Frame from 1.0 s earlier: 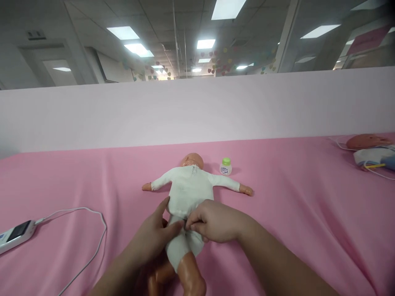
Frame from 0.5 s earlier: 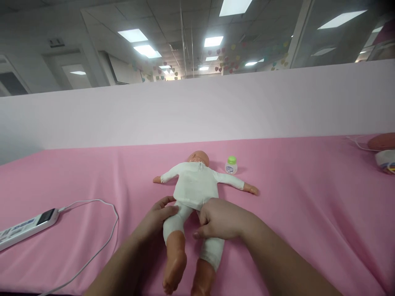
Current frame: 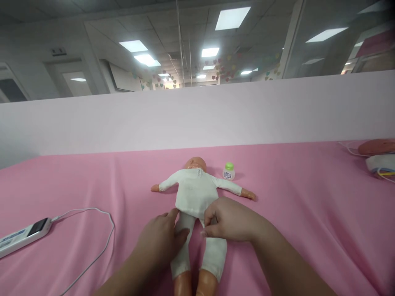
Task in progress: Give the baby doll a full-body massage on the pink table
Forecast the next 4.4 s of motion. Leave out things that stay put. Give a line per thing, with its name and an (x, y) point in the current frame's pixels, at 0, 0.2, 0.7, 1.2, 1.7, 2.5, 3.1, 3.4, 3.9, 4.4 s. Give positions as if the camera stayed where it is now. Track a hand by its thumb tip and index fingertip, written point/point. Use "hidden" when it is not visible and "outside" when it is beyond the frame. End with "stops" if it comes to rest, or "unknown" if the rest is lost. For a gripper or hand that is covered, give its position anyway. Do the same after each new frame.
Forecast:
left hand: (183, 227)/(181, 219) (188, 216)/(191, 208) (196, 223)/(199, 215) (198, 221)/(198, 208) (190, 213)/(195, 198) (191, 216)/(197, 196) (189, 200)/(192, 184) (189, 202)/(193, 184) (191, 203)/(197, 184) (190, 202)/(198, 182)
right hand: (204, 236)/(210, 237) (205, 222)/(209, 223) (200, 229)/(205, 230) (194, 224)/(203, 224) (190, 220)/(192, 211) (189, 213)/(191, 196) (197, 201)/(198, 185) (197, 203)/(200, 182) (197, 208)/(198, 180) (194, 203)/(199, 179)

